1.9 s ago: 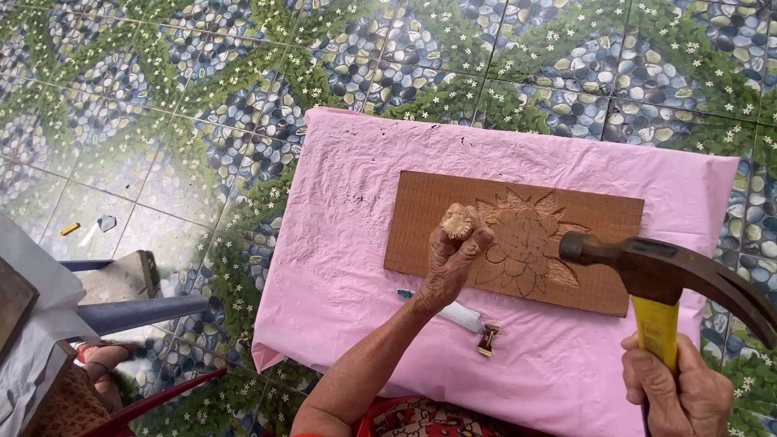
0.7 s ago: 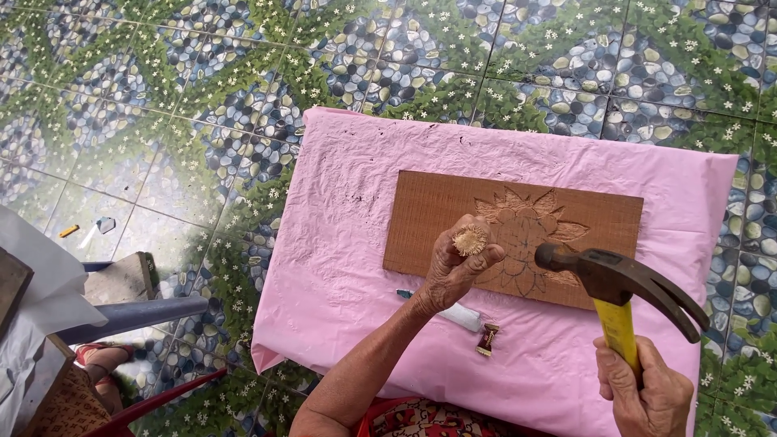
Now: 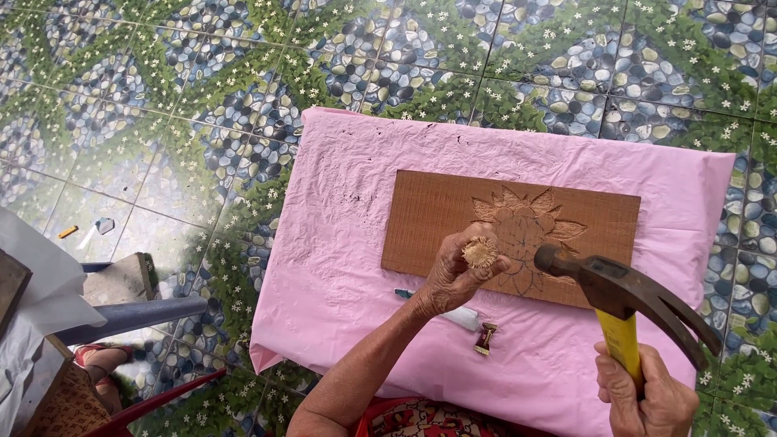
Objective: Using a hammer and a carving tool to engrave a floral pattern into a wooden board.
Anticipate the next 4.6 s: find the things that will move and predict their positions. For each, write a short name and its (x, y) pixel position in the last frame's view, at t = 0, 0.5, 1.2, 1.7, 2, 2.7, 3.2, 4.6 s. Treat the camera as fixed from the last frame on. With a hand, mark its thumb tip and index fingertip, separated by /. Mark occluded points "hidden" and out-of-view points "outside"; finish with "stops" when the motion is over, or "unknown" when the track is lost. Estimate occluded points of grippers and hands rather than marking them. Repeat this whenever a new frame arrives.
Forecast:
claw hammer with yellow and black handle: (620, 337) (589, 360) (645, 363) (646, 359) (640, 359) (616, 374) (591, 343) (636, 318)
wooden-handled carving chisel: (480, 254) (474, 249) (466, 243) (459, 244) (462, 248) (500, 266) hidden (362, 246)
left hand: (508, 263)/(493, 257) (510, 280)/(516, 270) (498, 251)/(488, 249) (493, 247)/(481, 250) (494, 252)/(479, 254) (511, 273)/(516, 252) (513, 271)/(520, 258) (379, 250)/(379, 235)
right hand: (607, 355)/(605, 343) (602, 359)/(598, 345) (624, 365)/(635, 345) (625, 362)/(628, 356) (621, 358)/(621, 353) (628, 332)/(634, 322) (626, 369)/(615, 353) (605, 329)/(618, 301)

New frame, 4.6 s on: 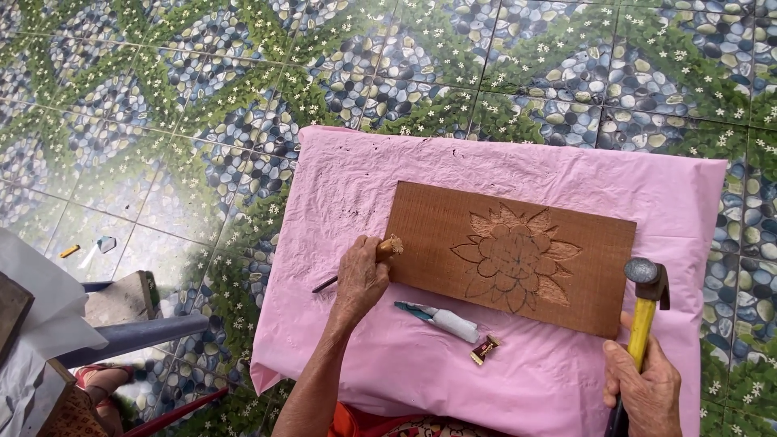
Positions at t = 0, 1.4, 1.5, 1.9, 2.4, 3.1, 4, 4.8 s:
claw hammer with yellow and black handle: (640, 330) (579, 292) stops
wooden-handled carving chisel: (364, 262) (430, 224) (428, 224) (430, 222) (458, 208) (492, 195) (430, 201) (446, 219)
left hand: (381, 266)/(380, 251) (458, 228)/(456, 224) (457, 228)/(453, 228) (461, 225)/(454, 223) (487, 210)/(460, 227) (521, 195)/(489, 207) (446, 164)/(438, 178) (478, 219)/(452, 235)
right hand: (608, 343)/(621, 314) (568, 301)/(563, 296) stops

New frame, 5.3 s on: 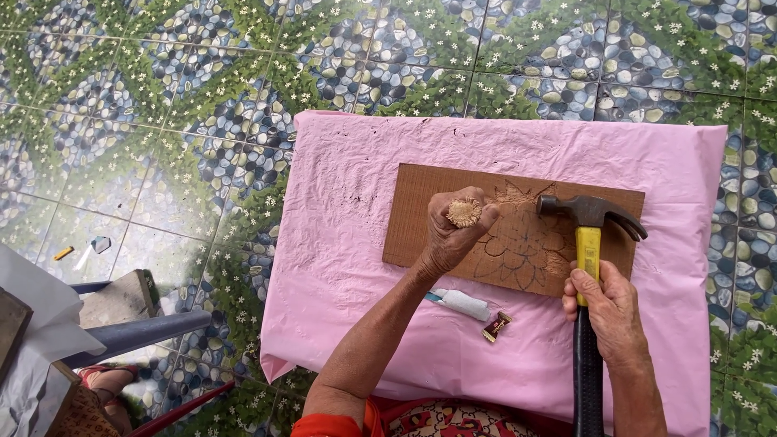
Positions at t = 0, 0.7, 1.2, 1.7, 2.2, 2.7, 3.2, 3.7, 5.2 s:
claw hammer with yellow and black handle: (588, 262) (607, 298) (585, 279) (596, 271) (602, 301) (558, 257) (604, 267) (606, 269) (604, 291)
wooden-handled carving chisel: (463, 214) (474, 231) (458, 222) (440, 218) (449, 221) (457, 223) (438, 218) (448, 221) (461, 231)
left hand: (497, 206)/(476, 226) (506, 222)/(501, 217) (496, 214)/(490, 212) (474, 203)/(460, 224) (495, 209)/(485, 220) (488, 213)/(478, 226) (468, 197)/(465, 218) (481, 203)/(476, 218) (499, 215)/(482, 231)
right hand: (574, 271)/(572, 271) (598, 313)/(624, 279) (577, 297)/(590, 252) (583, 294)/(608, 257) (603, 300)/(612, 273) (592, 288)/(592, 255) (599, 295)/(619, 257) (602, 297)/(626, 272) (613, 315)/(613, 271)

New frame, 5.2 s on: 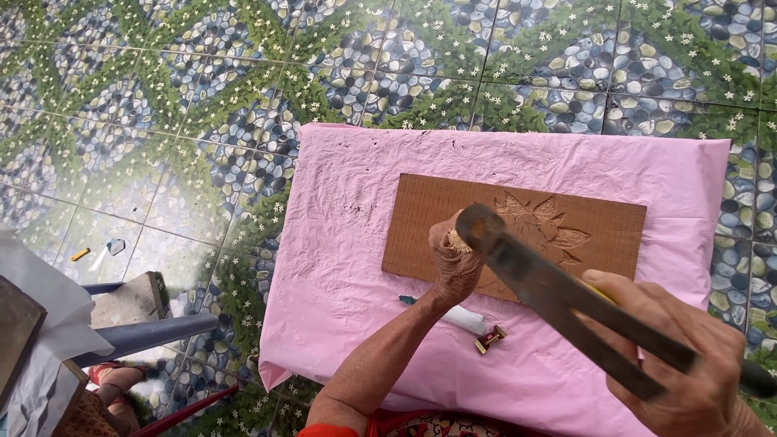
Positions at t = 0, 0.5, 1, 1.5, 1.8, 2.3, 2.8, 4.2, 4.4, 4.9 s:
claw hammer with yellow and black handle: (595, 303) (607, 293) (607, 284) (619, 299) (561, 292) (637, 298) (677, 332) (564, 279) (595, 292) (604, 297)
wooden-handled carving chisel: (458, 240) (445, 234) (462, 240) (471, 244) (464, 232) (444, 232) (450, 232) hidden (439, 235) (448, 236)
left hand: (496, 225)/(479, 240) (476, 216)/(474, 232) (495, 226)/(486, 230) (502, 229)/(493, 227) (497, 216)/(492, 232) (475, 215)/(470, 235) (482, 214)/(478, 230) (486, 219)/(482, 235) (469, 216)/(467, 227) (476, 220)/(478, 230)
right hand: (604, 328)/(604, 284) (608, 316)/(616, 281) (609, 311)/(619, 276) (615, 315)/(622, 273) (594, 319)/(591, 280) (627, 315)/(653, 275) (639, 332)/(676, 298) (571, 305)/(577, 262) (590, 310)/(600, 261) (598, 315)/(613, 272)

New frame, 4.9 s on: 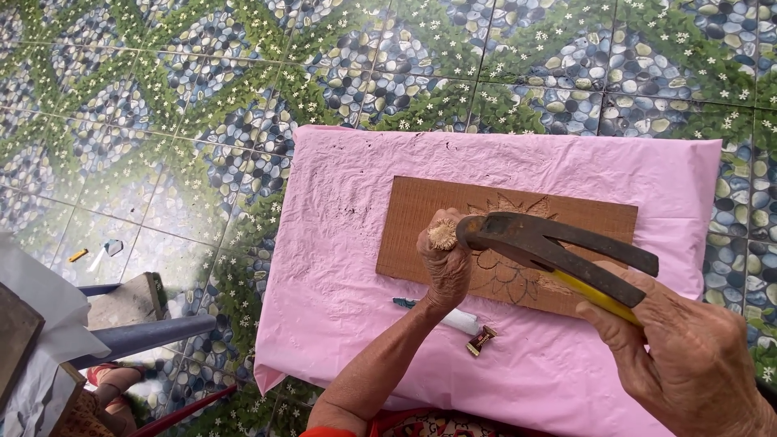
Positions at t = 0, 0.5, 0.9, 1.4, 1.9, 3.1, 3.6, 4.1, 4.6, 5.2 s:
claw hammer with yellow and black handle: (595, 295) (601, 296) (563, 287) (556, 284) (615, 285) (643, 299) (676, 290) (645, 313) (630, 318) (597, 352)
wooden-handled carving chisel: (442, 235) (449, 235) (465, 240) (458, 237) (452, 234) (492, 237) (428, 232) (364, 258) (363, 249) (370, 197)
left hand: (469, 219)/(471, 229) (484, 229)/(478, 227) (498, 229)/(498, 226) (500, 227)/(491, 240) (476, 230)/(473, 221) (514, 240)/(507, 225) (459, 227)/(452, 232) (388, 247)/(380, 227) (386, 239)/(383, 231) (392, 190)/(386, 188)
right hand: (589, 314)/(603, 271) (594, 314)/(606, 273) (610, 300)/(592, 267) (584, 308)/(582, 261) (613, 307)/(629, 274) (624, 306)/(640, 255) (661, 304)/(656, 291) (615, 311)/(627, 309) (602, 319)/(616, 328) (574, 355)/(580, 345)

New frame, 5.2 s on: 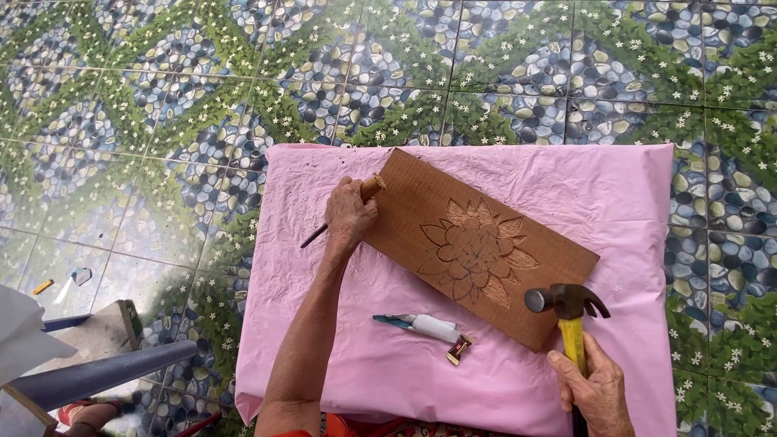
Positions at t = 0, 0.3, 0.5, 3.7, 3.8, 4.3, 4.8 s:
claw hammer with yellow and black handle: (573, 348) (571, 350) (605, 342) (579, 303) stops
wooden-handled carving chisel: (346, 210) (349, 202) (338, 213) hidden hidden (318, 384) (376, 253)
left hand: (368, 202)/(362, 201) (375, 193)/(367, 194) (368, 206)/(365, 198) (253, 421)/(247, 433) (255, 421)/(250, 436) (278, 408)/(275, 421) (402, 250)/(394, 244)
right hand: (552, 353)/(557, 343) (555, 356)/(556, 343) (583, 342)/(599, 323) unknown

